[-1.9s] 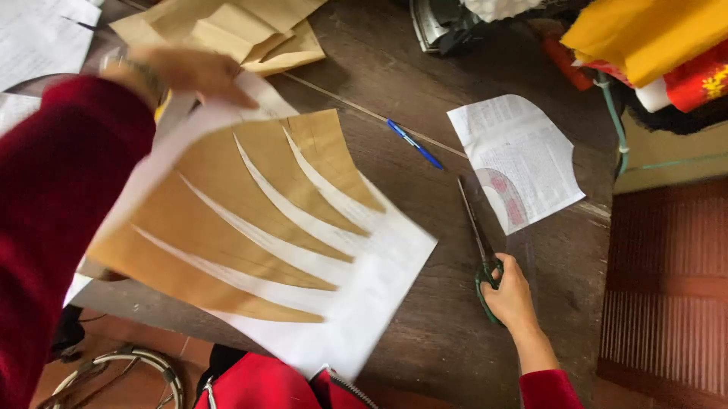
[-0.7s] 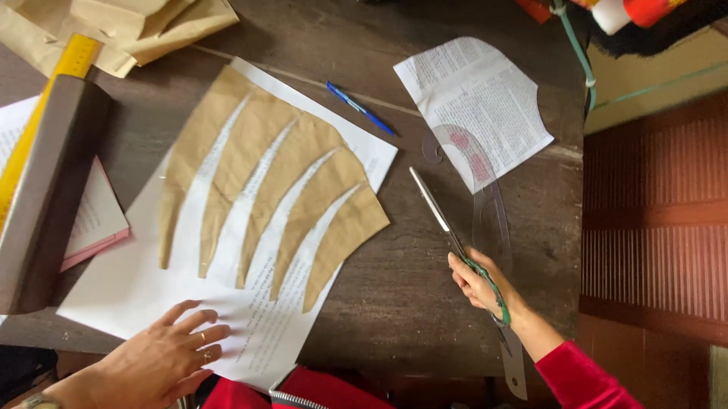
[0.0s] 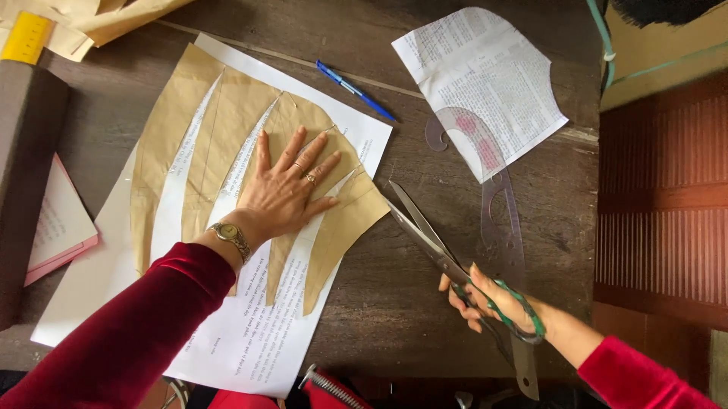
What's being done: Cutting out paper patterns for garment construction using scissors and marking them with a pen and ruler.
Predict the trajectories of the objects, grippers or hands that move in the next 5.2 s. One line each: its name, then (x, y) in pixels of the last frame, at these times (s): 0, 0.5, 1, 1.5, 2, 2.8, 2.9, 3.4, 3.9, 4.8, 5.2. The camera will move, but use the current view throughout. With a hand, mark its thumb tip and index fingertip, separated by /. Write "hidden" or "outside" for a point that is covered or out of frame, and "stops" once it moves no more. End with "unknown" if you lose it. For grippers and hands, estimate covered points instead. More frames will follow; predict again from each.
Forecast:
green-handled scissors: (461, 270) (434, 238) (429, 255) (421, 247) (422, 244) (418, 237) (415, 232) (413, 235) (409, 230) (414, 227) (427, 223)
right hand: (473, 267)/(438, 290) (436, 241)/(421, 255) (431, 261)/(416, 276) (416, 256)/(414, 271) (418, 252)/(418, 274) (411, 242)/(420, 269) (408, 237)/(417, 262) (404, 240)/(414, 262) (401, 235)/(414, 261) (410, 231)/(419, 259) (425, 229)/(434, 257)

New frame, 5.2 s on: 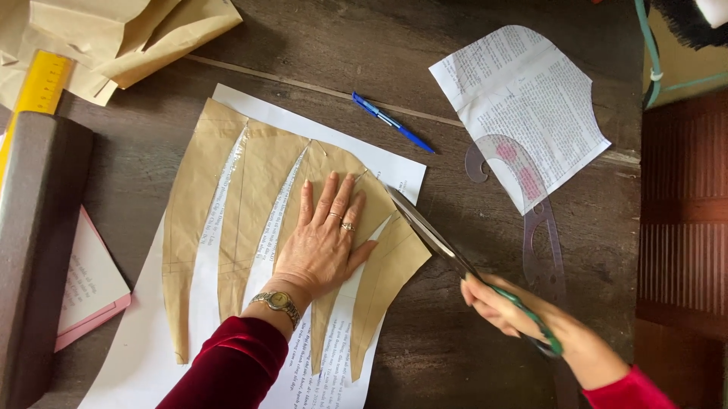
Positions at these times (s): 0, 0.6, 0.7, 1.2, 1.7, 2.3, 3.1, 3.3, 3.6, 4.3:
brown slashed pattern taped to white sheet: (265, 247) (265, 247) (265, 247) (252, 270) (249, 281) (251, 255) (267, 238) (273, 229) (278, 236) (297, 225)
green-handled scissors: (469, 270) (488, 290) (494, 296) (500, 320) (452, 295) (457, 289) (496, 239) (498, 247) (476, 272) (476, 272)
blue pen: (392, 123) (392, 123) (392, 123) (392, 123) (392, 123) (392, 123) (392, 123) (392, 123) (390, 120) (382, 109)
left hand: (378, 243)/(363, 190) (392, 289)/(384, 223) (400, 344)/(402, 270) (345, 391)/(361, 353) (327, 394)/(328, 363) (332, 217)/(315, 171) (169, 196)/(108, 172) (179, 203)/(129, 199) (166, 206)/(154, 216) (183, 317)/(199, 316)
right hand: (467, 278)/(476, 306) (490, 294)/(489, 323) (496, 302)/(495, 332) (504, 311)/(485, 343) (446, 281)/(435, 309) (458, 290)/(452, 315) (487, 259)/(502, 226) (485, 252)/(499, 223) (426, 153)/(423, 129) (354, 117)/(346, 108)

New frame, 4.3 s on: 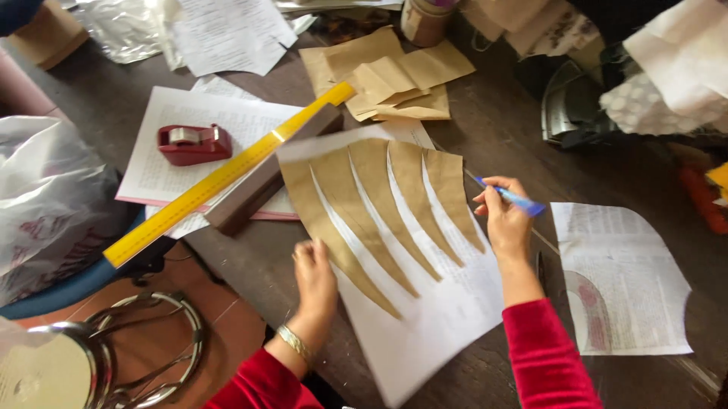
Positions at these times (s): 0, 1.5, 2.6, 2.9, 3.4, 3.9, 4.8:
brown slashed pattern taped to white sheet: (404, 239) (434, 258) (434, 231) stops
blue pen: (508, 197) (525, 226) (394, 242) (388, 242) (385, 242) (387, 244) (420, 242)
left hand: (316, 242)/(319, 250) (319, 254)/(313, 247) (331, 231)/(349, 215) (333, 230)/(348, 219) (342, 232)/(347, 219) (342, 232)/(346, 219) (313, 244)/(322, 230)
right hand: (489, 190)/(486, 184) (519, 212)/(518, 202) (393, 234)/(376, 233) (376, 240)/(371, 237) (374, 240)/(366, 237) (375, 244)/(368, 244) (412, 238)/(404, 227)

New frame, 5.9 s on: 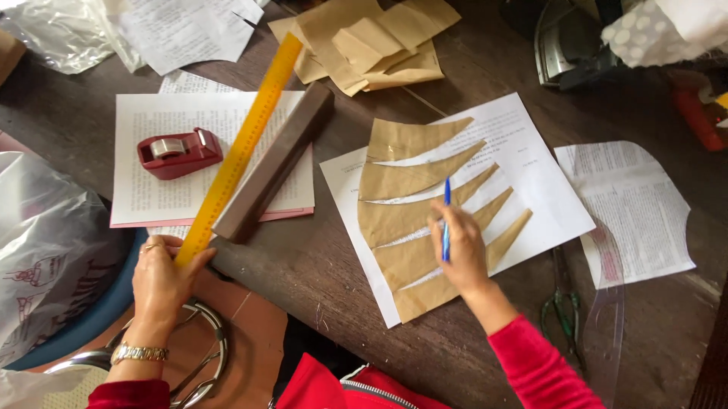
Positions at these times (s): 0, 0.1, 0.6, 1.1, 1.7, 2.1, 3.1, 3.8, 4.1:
blue pen: (447, 219) (442, 239) (429, 231) (467, 299) (427, 393) (428, 397) (450, 387) outside (441, 355)
yellow ruler: (239, 156) (236, 157) (196, 166) (425, 240) (403, 357) (403, 361) (420, 320) (429, 262) (388, 279)
left hand: (213, 256)/(178, 249) (204, 253)/(183, 257) (277, 301)/(273, 305) (382, 300)/(392, 287) (331, 255)/(349, 244) (333, 257)/(355, 245) (333, 264)/(346, 229) (396, 218)/(398, 208) (373, 229)/(375, 220)
right hand: (433, 222)/(432, 207) (425, 243)/(426, 220) (411, 238)/(412, 212) (441, 297)/(463, 273) (405, 387)/(425, 367) (404, 393)/(426, 370) (427, 375)/(454, 366) (519, 388)/(531, 381) (411, 336)/(433, 327)

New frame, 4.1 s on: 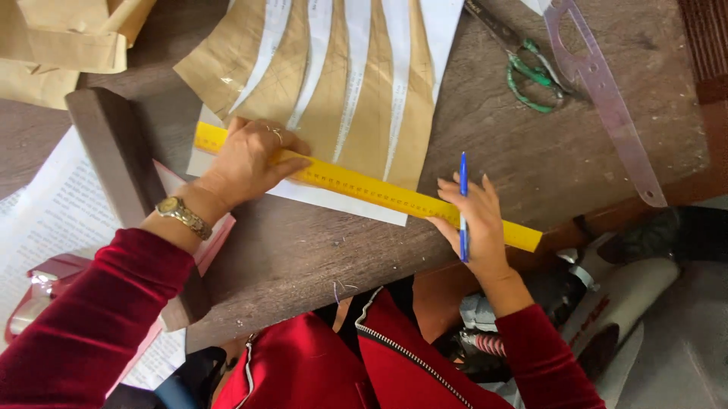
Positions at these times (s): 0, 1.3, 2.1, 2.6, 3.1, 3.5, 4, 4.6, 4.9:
left hand: (307, 165)/(301, 155) (279, 172)/(280, 167) (275, 173)/(278, 171) (274, 172)/(278, 168) (274, 169)/(279, 166) (278, 169)/(280, 164) (279, 170)/(279, 166) (283, 172)/(293, 178) (320, 193)/(309, 187)

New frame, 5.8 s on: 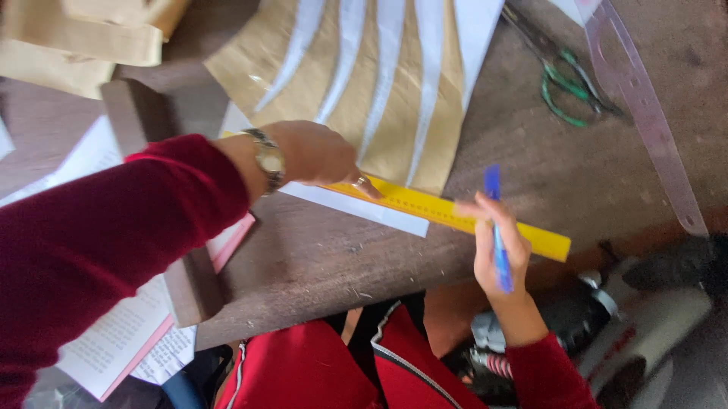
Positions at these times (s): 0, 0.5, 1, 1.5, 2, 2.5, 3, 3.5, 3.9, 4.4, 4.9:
blue pen: (498, 229) (361, 218) (394, 233) (444, 252) (503, 239) (484, 216) (626, 72) (466, 99) outside outside (604, 124)
yellow ruler: (398, 198) (412, 202) (401, 197) (393, 197) (389, 194) (413, 186) outside (367, 162) (168, 252) (103, 214) (103, 214)
left hand: (336, 181)/(335, 184) (325, 184)/(349, 181) (332, 197)/(345, 181) (343, 197)/(361, 184) (341, 195)/(363, 175) (338, 184)/(371, 150) (434, 252)/(433, 215) (296, 205)/(297, 157) (181, 289)/(146, 299) (269, 240)/(249, 228) (460, 249)/(463, 188)
right hand: (476, 224)/(474, 201) (342, 211)/(330, 200) (378, 226)/(367, 210) (427, 240)/(418, 228) (487, 232)/(473, 219) (456, 218)/(463, 203) (576, 76)/(613, 52) (456, 140)/(430, 108) outside outside (580, 119)/(581, 121)

